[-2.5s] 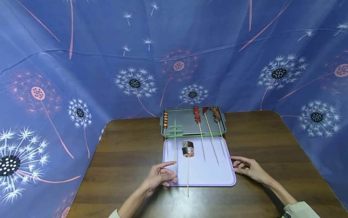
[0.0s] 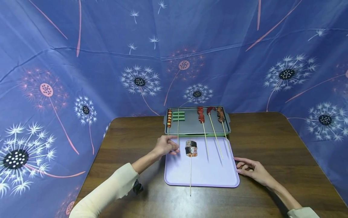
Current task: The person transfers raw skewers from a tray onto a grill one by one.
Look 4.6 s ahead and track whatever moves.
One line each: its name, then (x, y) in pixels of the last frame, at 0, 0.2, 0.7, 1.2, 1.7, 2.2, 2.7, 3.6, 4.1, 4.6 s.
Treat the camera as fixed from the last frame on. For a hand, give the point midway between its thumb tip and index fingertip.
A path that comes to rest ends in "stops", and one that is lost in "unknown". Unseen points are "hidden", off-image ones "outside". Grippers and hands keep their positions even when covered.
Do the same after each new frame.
silver fish skewer: (191, 150) (191, 150) (191, 150) (191, 150) (191, 150) (192, 150) (192, 150) (193, 152) (194, 146) (192, 132)
left hand: (181, 143) (181, 143) (181, 155) (186, 178) (194, 186) (197, 184) (197, 184) (197, 188) (196, 184) (195, 168)

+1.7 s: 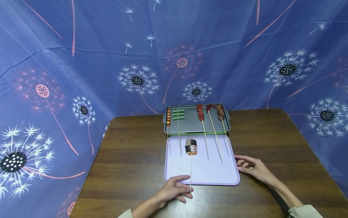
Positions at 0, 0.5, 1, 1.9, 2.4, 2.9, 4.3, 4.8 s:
silver fish skewer: (191, 148) (191, 148) (192, 149) (193, 150) (194, 145) (191, 130) (192, 114) (191, 114)
left hand: (193, 185) (197, 183) (197, 182) (197, 186) (196, 183) (195, 167) (198, 137) (197, 135)

